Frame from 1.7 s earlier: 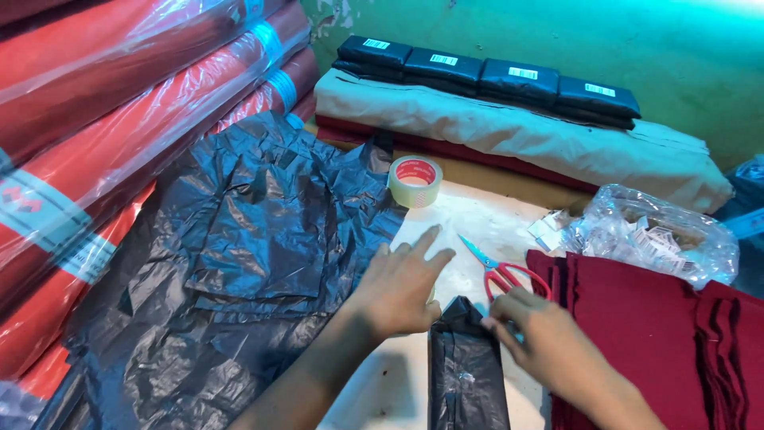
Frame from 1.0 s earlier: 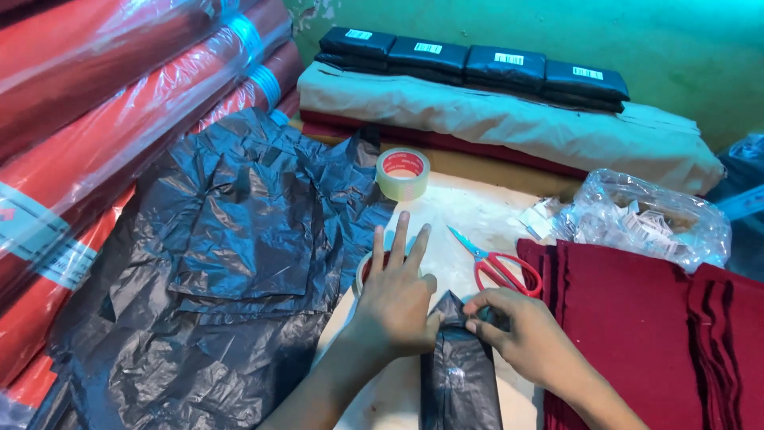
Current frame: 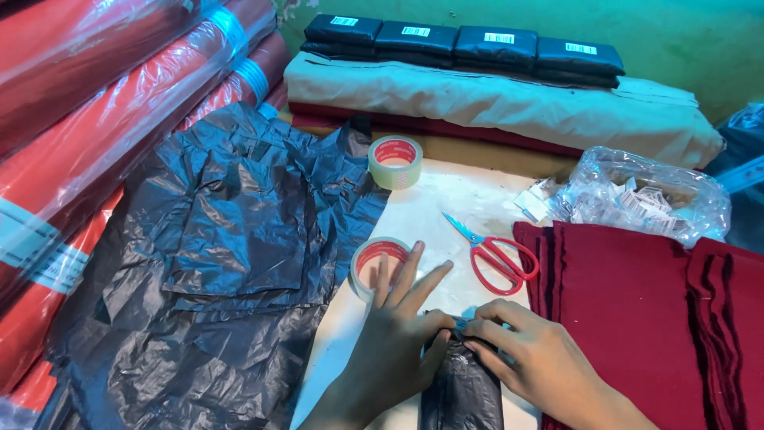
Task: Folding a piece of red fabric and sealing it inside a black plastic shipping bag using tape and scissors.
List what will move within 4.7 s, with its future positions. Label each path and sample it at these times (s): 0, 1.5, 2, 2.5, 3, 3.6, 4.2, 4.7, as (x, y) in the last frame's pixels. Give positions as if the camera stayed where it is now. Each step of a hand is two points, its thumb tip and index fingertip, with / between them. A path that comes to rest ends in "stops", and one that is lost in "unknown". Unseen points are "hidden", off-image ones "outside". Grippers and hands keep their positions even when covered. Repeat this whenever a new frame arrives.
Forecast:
left hand: (458, 327)/(450, 334) (439, 380)/(468, 350) (443, 368)/(455, 346) (442, 352)/(453, 343) (444, 352)/(449, 341) (443, 349)/(444, 323) (440, 353)/(444, 327) (446, 353)/(451, 341)
right hand: (470, 348)/(465, 333) (493, 321)/(483, 317) (516, 305)/(510, 320) (482, 333)/(483, 337) (493, 322)/(487, 295) (482, 332)/(475, 306) (472, 341)/(470, 332) (471, 341)/(470, 334)

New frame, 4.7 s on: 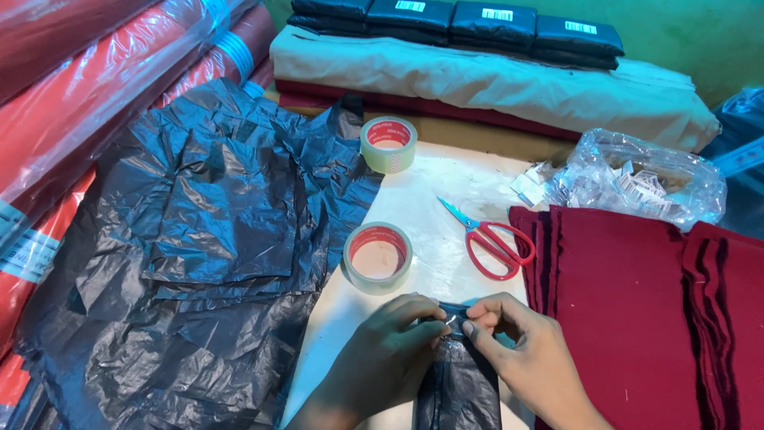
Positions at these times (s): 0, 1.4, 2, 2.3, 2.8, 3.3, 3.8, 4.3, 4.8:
black plastic-wrapped package: (458, 375) (460, 375) (460, 373) (456, 375) (465, 337) (450, 313) (465, 340) (463, 354) (462, 363)
left hand: (445, 339)/(451, 328) (439, 344)/(448, 328) (426, 332)/(436, 321) (424, 351)/(432, 328) (436, 350)/(433, 302) (413, 295)/(409, 258) (464, 284)/(460, 288) (469, 300)/(468, 300) (470, 306)/(463, 307)
right hand: (469, 327)/(468, 320) (481, 346)/(459, 327) (477, 336)/(473, 304) (467, 324)/(470, 314) (512, 288)/(490, 255) (514, 350)/(488, 300) (500, 296)/(484, 298) (491, 305)/(478, 306) (489, 311)/(508, 308)

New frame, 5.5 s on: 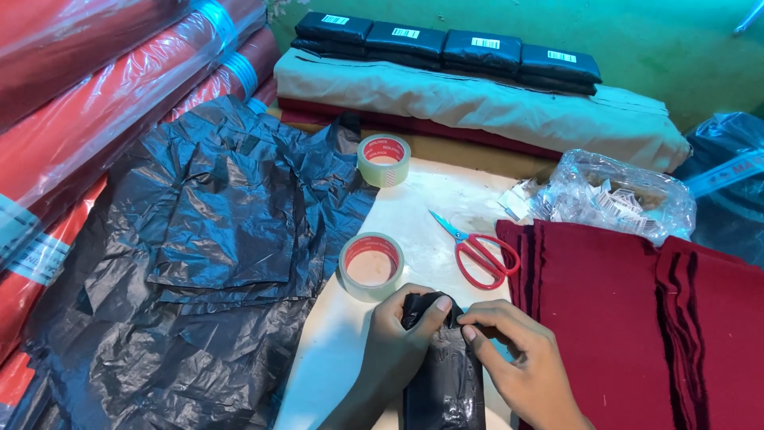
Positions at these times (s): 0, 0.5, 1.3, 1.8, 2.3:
left hand: (446, 299)/(443, 307) (446, 307)/(442, 304) (450, 316)/(447, 307) (447, 308)/(429, 302) (434, 311)/(448, 318)
right hand: (465, 331)/(458, 323) (479, 314)/(461, 308) (477, 323)/(478, 324) (477, 332)/(482, 334) (472, 330)/(464, 323)

